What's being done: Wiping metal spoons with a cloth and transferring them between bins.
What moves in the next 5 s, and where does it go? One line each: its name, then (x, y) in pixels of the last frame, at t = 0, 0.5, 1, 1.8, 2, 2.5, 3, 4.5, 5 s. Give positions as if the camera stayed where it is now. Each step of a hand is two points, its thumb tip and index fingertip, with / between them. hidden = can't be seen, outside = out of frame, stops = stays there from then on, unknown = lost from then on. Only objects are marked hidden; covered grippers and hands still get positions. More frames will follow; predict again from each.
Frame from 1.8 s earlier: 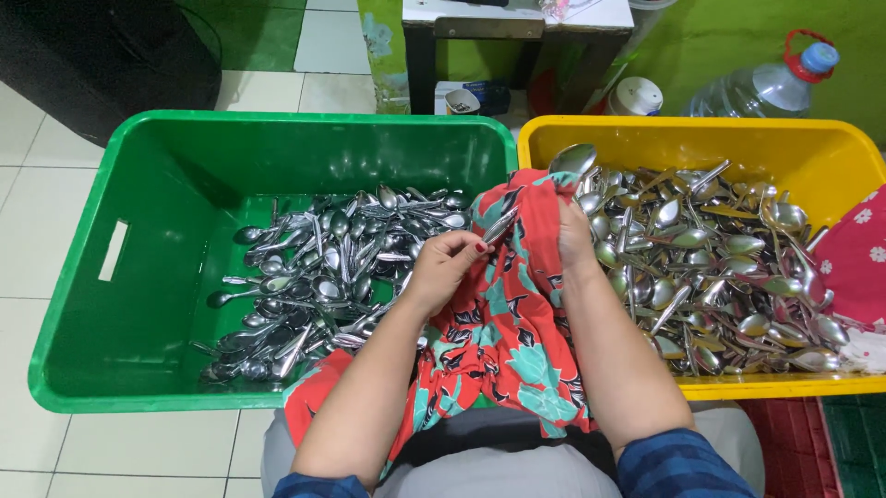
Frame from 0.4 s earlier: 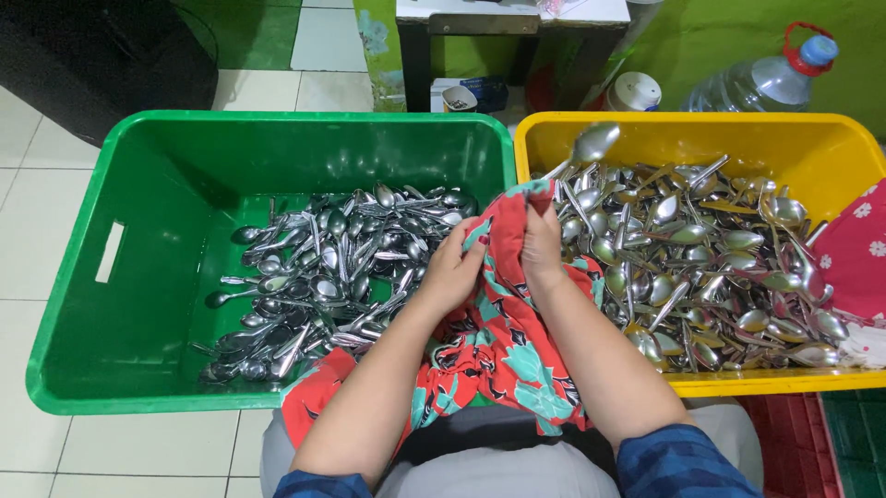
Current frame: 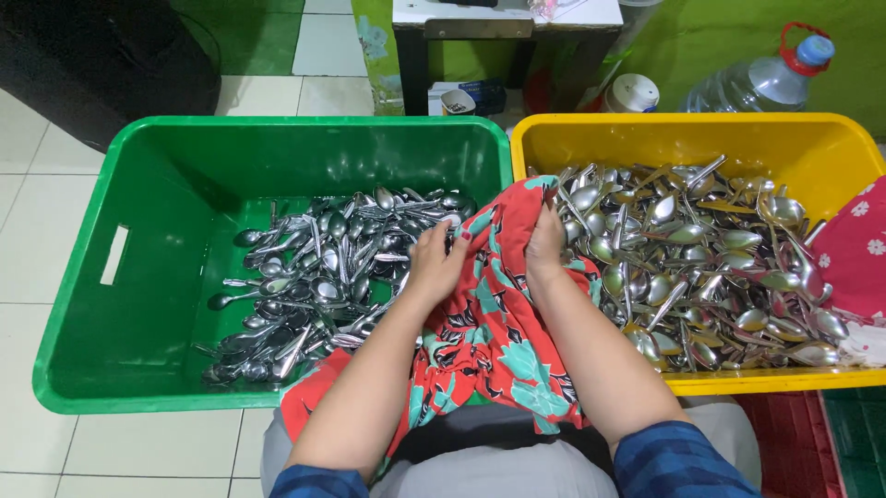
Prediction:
metal spoon: hidden hidden hidden hidden hidden hidden (406, 252) (467, 209) (485, 249)
left hand: (466, 234)/(452, 224) (418, 255)/(396, 243) (409, 272)/(385, 255) (399, 276)/(372, 258) (392, 283)/(357, 263) (388, 280)/(367, 274) (395, 234)/(405, 233) (449, 210)/(442, 207) (477, 271)/(485, 274)
right hand: (533, 198)/(531, 190) (529, 194)/(529, 185) (526, 193)/(523, 185) (526, 192)/(523, 183) (525, 193)/(522, 185) (527, 195)/(523, 186) (526, 196)/(522, 188) (502, 197)/(515, 191) (509, 198)/(509, 198)

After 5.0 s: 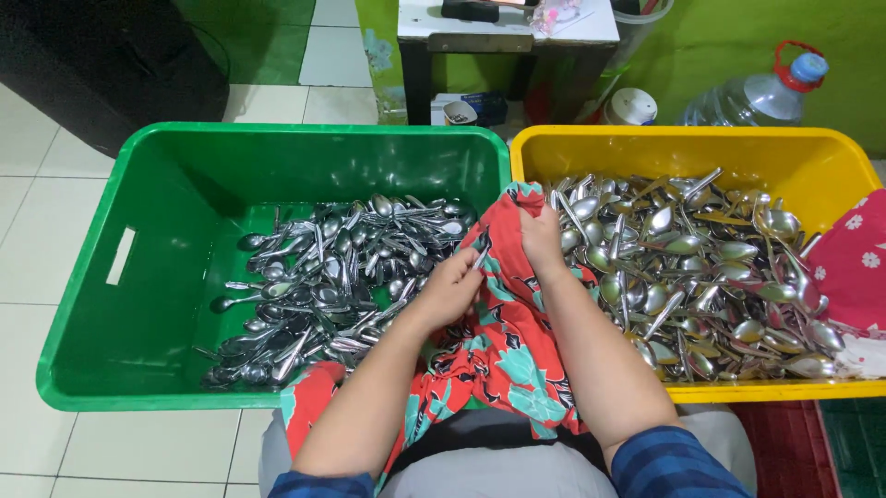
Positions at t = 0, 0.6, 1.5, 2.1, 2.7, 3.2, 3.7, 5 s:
red floral cloth: (505, 332) (499, 323) (502, 329) (497, 336) (496, 324) (488, 332) (494, 317) (501, 292)
metal spoon: (485, 253) hidden hidden (494, 196) (522, 198) (526, 177) (615, 162) hidden
left hand: (477, 275)/(485, 278) (483, 259)/(485, 268) (479, 252)/(485, 260) (470, 248)/(481, 251) (485, 246)/(487, 247) (475, 242)/(467, 253) (472, 222)/(446, 203) (443, 231)/(423, 209)
right hand: (509, 203)/(508, 203) (514, 195)/(526, 187) (516, 187)/(518, 194) (486, 223)/(484, 211) (535, 191)/(532, 194) (486, 229)/(488, 214) (538, 206)/(532, 197) (588, 196)/(575, 159)

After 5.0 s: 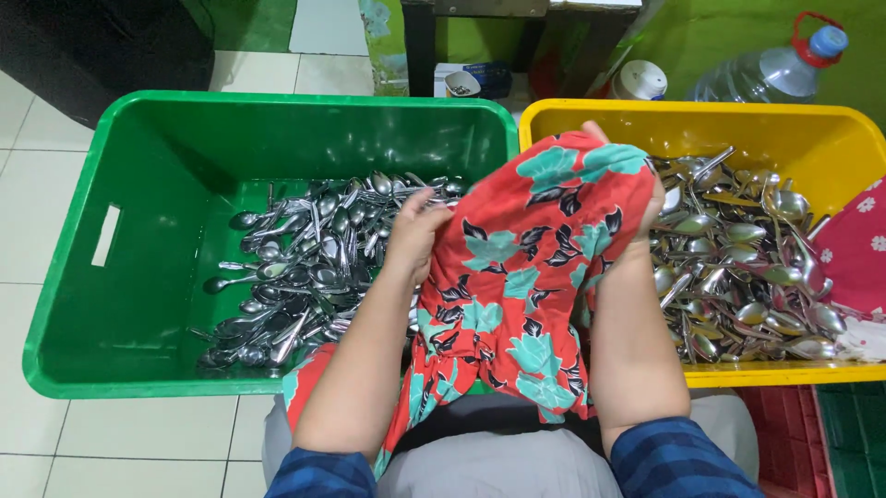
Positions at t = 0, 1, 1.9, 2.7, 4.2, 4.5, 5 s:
red floral cloth: (509, 277) (509, 289) (500, 296) (496, 302) (506, 283) (509, 296) (507, 288)
left hand: (452, 213)/(430, 189) (463, 209)/(471, 205) (431, 181)/(438, 202) (462, 199)/(462, 192) (460, 197)/(446, 190) (483, 221)/(473, 206) (442, 213)/(436, 210)
right hand: (604, 180)/(591, 141) (607, 164)/(584, 165) (574, 185)/(565, 155) (553, 202)/(531, 218) (529, 198)/(508, 185) (622, 155)/(598, 160) (604, 173)/(593, 171)

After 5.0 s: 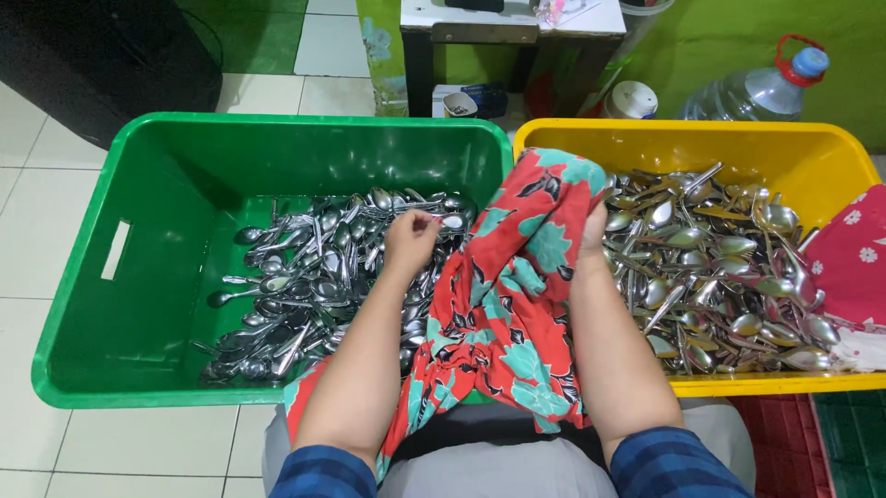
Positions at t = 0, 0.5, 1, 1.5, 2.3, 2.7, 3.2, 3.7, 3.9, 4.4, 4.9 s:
red floral cloth: (501, 297) (495, 301) (497, 304) (495, 306) (501, 322) (503, 314) (503, 318) (505, 322) (505, 323) (504, 321) (499, 329)
metal spoon: hidden hidden hidden hidden (470, 273) (485, 249) hidden hidden hidden hidden (497, 190)
left hand: (437, 225)/(432, 222) (431, 268)/(410, 250) (426, 252)/(405, 242) (418, 223)/(423, 223) (481, 232)/(481, 226) (486, 260)/(487, 248) (485, 238)/(501, 238) (491, 242)/(494, 242) (479, 241)/(487, 244) (491, 241)/(496, 244) (470, 236)/(477, 239)
right hand: (593, 184)/(582, 183) (576, 195)/(569, 196) (572, 197)/(563, 196) (565, 195)/(557, 191) (484, 222)/(481, 201) (514, 195)/(514, 179) (497, 204)/(510, 186) (517, 191)/(503, 206) (492, 215)/(502, 209) (541, 185)/(535, 196) (482, 222)/(484, 215)

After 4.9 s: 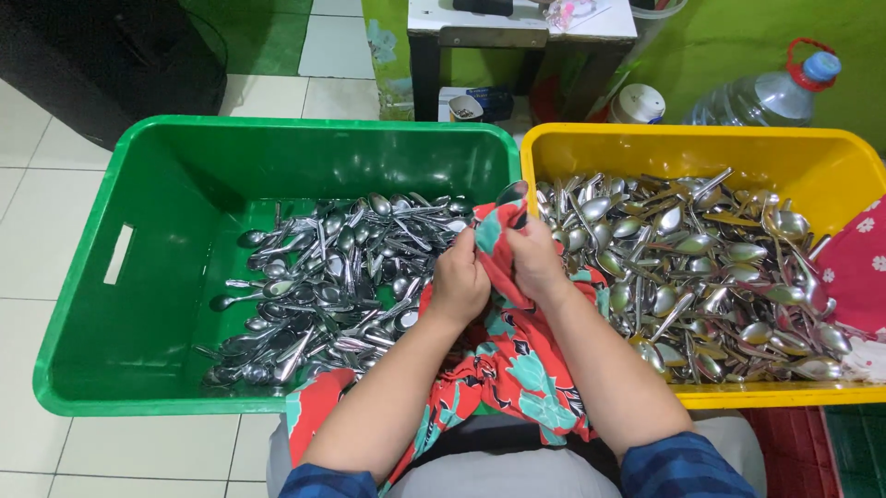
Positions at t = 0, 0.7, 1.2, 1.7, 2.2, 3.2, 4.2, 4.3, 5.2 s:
red floral cloth: (509, 339) (510, 329) (502, 337) (503, 325) (501, 321) (501, 320) (499, 322) (498, 323) (513, 337)
metal spoon: (508, 199) (535, 206) (538, 206) hidden hidden hidden hidden hidden hidden
left hand: (481, 245)/(488, 248) (497, 241)/(497, 240) (484, 238)/(478, 244) (459, 221)/(456, 225) (435, 237)/(422, 238) (439, 283)/(433, 255) (420, 261)/(427, 263) (425, 254)/(424, 255) (481, 260)/(490, 249)
right hand: (493, 231)/(495, 224) (540, 205)/(545, 205) (495, 233)/(508, 240) (577, 185)/(575, 186) (554, 204)/(540, 201) (551, 199)/(549, 198) (545, 200)/(542, 195) (545, 201)/(542, 196) (494, 229)/(505, 204)

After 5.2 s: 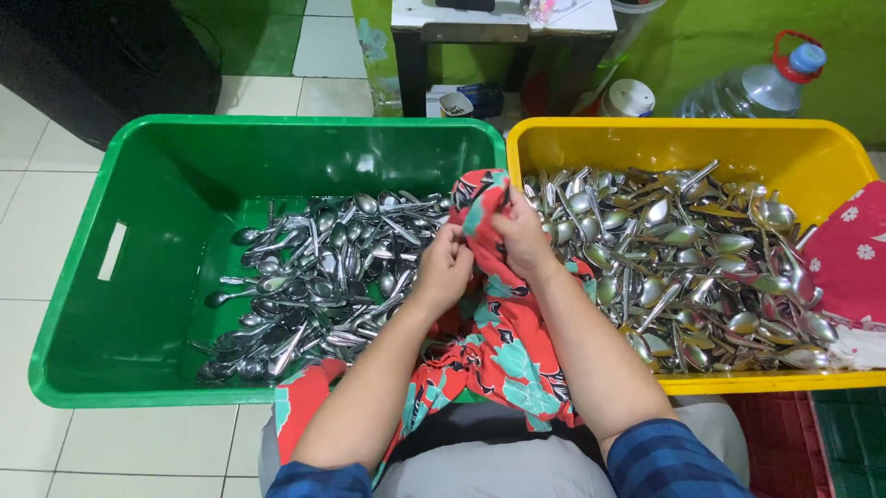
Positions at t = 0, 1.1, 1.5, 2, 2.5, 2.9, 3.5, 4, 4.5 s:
metal spoon: hidden hidden (492, 239) (499, 217) (491, 191) (514, 194) (546, 183) (523, 188) (513, 171)
left hand: (467, 251)/(476, 240) (474, 246)/(477, 255) (484, 244)/(487, 256) (480, 243)/(479, 254) (467, 234)/(470, 242) (478, 238)/(484, 243) (499, 248)/(495, 242) (489, 240)/(480, 244) (487, 238)/(462, 224)
right hand: (477, 219)/(488, 193) (494, 220)/(496, 195) (523, 196)/(530, 187) (540, 191)/(536, 193) (495, 218)/(483, 220) (515, 204)/(511, 210) (524, 198)/(532, 194) (501, 220)/(508, 211) (511, 213)/(501, 210)

